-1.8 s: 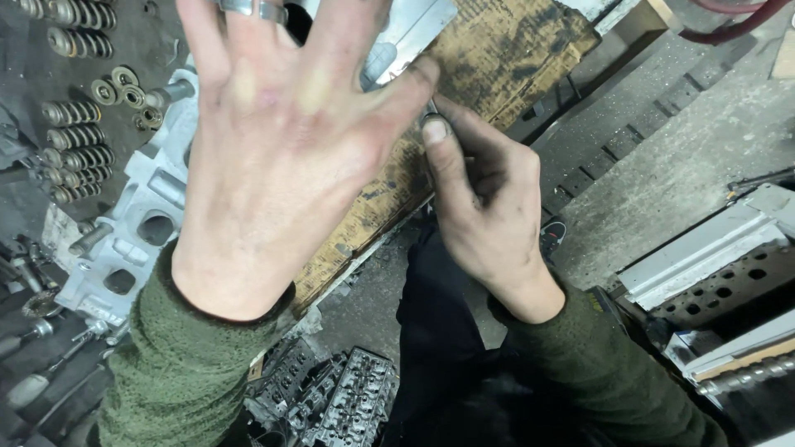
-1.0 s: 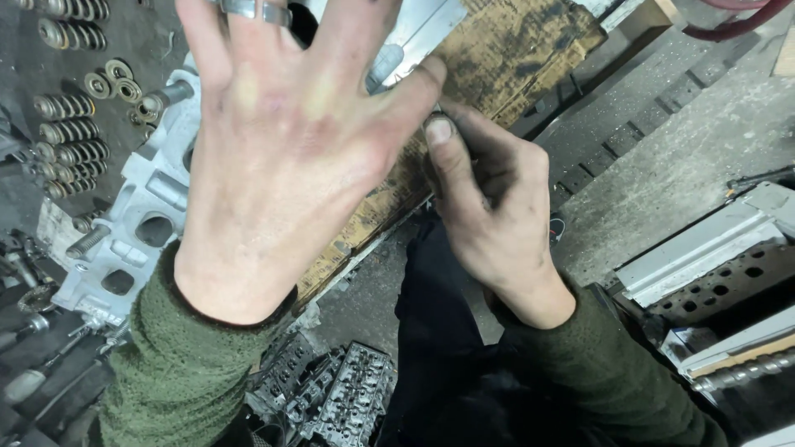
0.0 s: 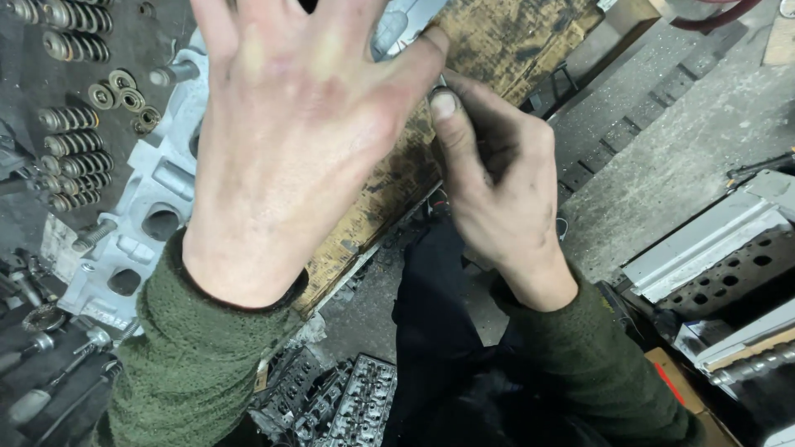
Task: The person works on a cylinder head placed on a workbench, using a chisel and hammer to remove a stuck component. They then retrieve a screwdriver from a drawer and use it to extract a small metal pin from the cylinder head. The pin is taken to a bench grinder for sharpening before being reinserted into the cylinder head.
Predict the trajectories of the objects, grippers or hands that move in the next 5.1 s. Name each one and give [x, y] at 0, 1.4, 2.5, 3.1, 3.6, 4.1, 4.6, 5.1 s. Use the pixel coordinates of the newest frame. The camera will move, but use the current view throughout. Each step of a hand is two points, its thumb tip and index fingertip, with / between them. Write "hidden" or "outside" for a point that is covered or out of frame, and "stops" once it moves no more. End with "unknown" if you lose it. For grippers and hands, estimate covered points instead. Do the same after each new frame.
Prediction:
pointed steel chisel: [442, 87] [463, 125] [515, 149] hidden hidden hidden hidden hidden
left hand: [354, 100]/[389, 61] [336, 108]/[389, 64] [376, 125]/[388, 98] [404, 97]/[405, 55] [301, 51]/outside [342, 51]/outside [362, 61]/outside [317, 64]/outside
right hand: [441, 112]/[428, 89] [484, 136]/[472, 107] [545, 161]/[537, 161] unknown

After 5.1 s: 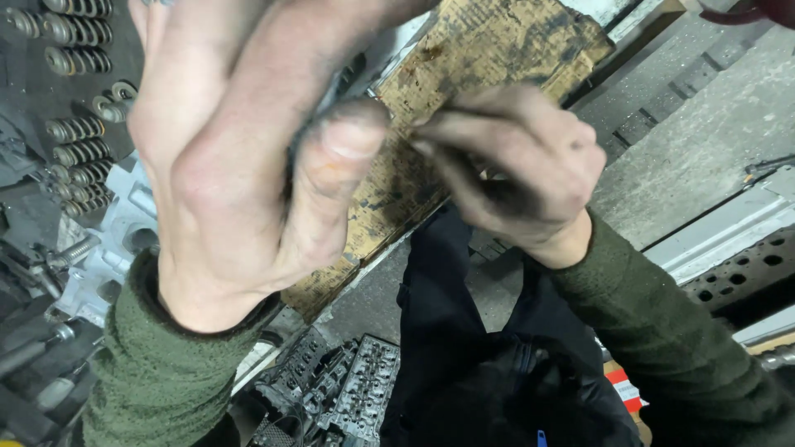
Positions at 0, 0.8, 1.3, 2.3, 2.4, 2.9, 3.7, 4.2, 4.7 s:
aluminium cylinder head: [217, 155] [248, 123] [211, 204] [351, 212] [345, 206] [334, 222] [337, 209] [314, 222] [326, 224]
thin screwdriver-like rod tool: hidden hidden hidden [440, 130] [440, 112] [450, 103] [466, 92] hidden hidden
left hand: [319, 147]/[321, 54] outside/[159, 30] [378, 49]/outside [522, 227]/[467, 196] [503, 200]/[389, 175] [498, 148]/[316, 138] [505, 129]/[323, 124] [485, 160]/[304, 139] [511, 148]/[312, 129]
right hand: [424, 146]/[449, 108] [355, 88]/outside unknown

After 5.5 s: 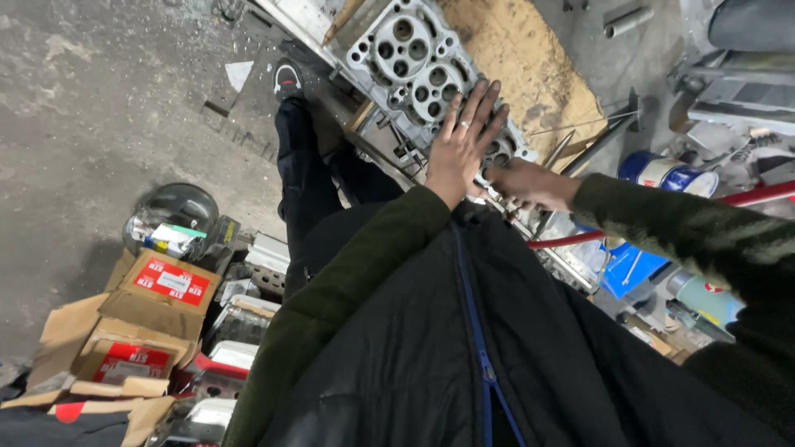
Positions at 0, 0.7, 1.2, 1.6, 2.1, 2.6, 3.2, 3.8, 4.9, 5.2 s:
aluminium cylinder head: [437, 89] [437, 96] [439, 98] [442, 91] [441, 94] [438, 88] [443, 106] [433, 91] [437, 93] [441, 97]
right hand: [485, 181]/[504, 197] [494, 195]/[516, 182] [506, 195]/[515, 190] [494, 179]/[507, 183] [498, 194]/[517, 185] [497, 194]/[512, 181] [475, 186]/[485, 186] [497, 185]/[506, 176] [492, 182]/[512, 186] [493, 182]/[514, 186]

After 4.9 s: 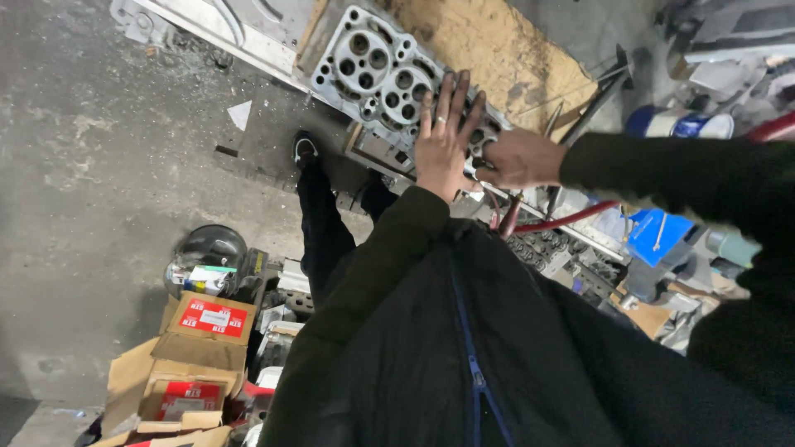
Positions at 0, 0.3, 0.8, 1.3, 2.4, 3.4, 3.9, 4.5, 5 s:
aluminium cylinder head: [410, 96] [415, 98] [418, 98] stops
thin screwdriver-like rod tool: hidden [493, 152] [494, 152] [494, 168] hidden [544, 159] [503, 187] outside outside
left hand: [477, 190]/[482, 88] [477, 193]/[481, 91] [476, 193]/[483, 91] [473, 186]/[482, 90] [476, 184]/[486, 91] [466, 169]/[484, 85] [432, 186]/[456, 126] outside outside
right hand: [483, 171]/[505, 170] [484, 170]/[507, 170] [484, 156]/[502, 173] [478, 167]/[499, 180] [500, 176]/[511, 171] [555, 167]/[573, 182] [546, 230]/[542, 262] outside/[594, 427] outside

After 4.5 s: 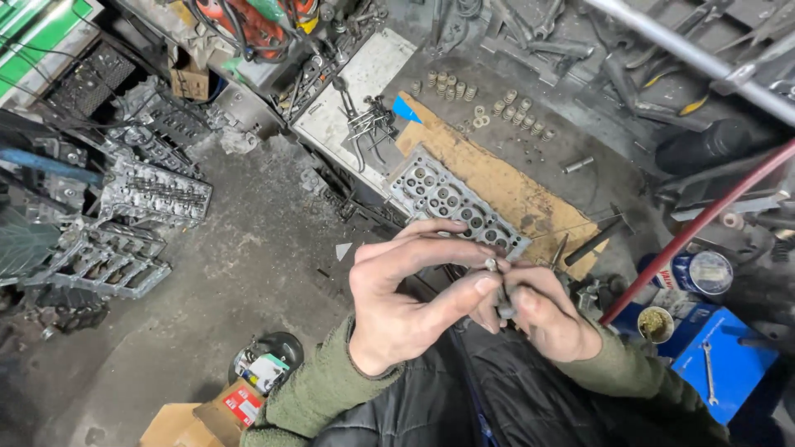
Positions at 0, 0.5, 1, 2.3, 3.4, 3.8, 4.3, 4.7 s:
thin screwdriver-like rod tool: [499, 288] [525, 283] [429, 268] outside outside outside outside outside
left hand: [486, 276]/[476, 250] [520, 270]/[510, 246] [306, 216]/[315, 221] outside outside outside outside outside
right hand: [521, 293]/[494, 319] [549, 294]/[513, 312] [418, 286]/[430, 284] outside outside outside outside outside

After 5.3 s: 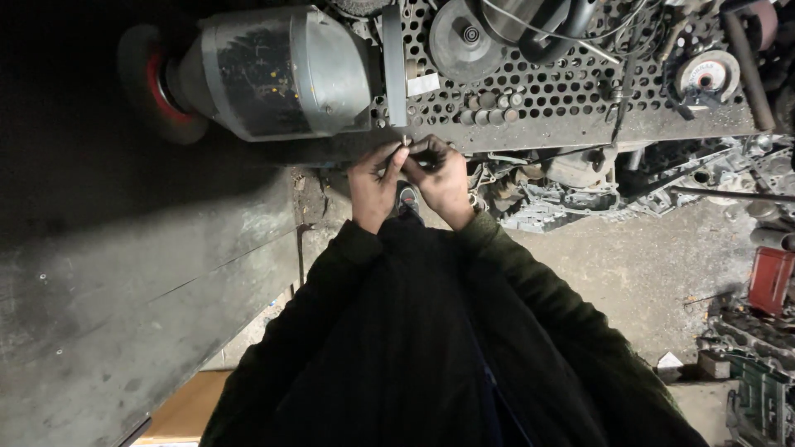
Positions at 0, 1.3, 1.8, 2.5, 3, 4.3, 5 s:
thin screwdriver-like rod tool: [407, 147] [405, 142] [412, 151] [408, 142] [408, 161] outside outside
left hand: [404, 151]/[400, 141] [403, 149]/[401, 138] [407, 155]/[407, 143] [407, 147]/[406, 135] [391, 160]/[390, 151] outside outside
right hand: [402, 158]/[407, 155] [403, 154]/[401, 148] [405, 166]/[414, 161] [403, 155]/[408, 155] [417, 169]/[409, 171] outside outside

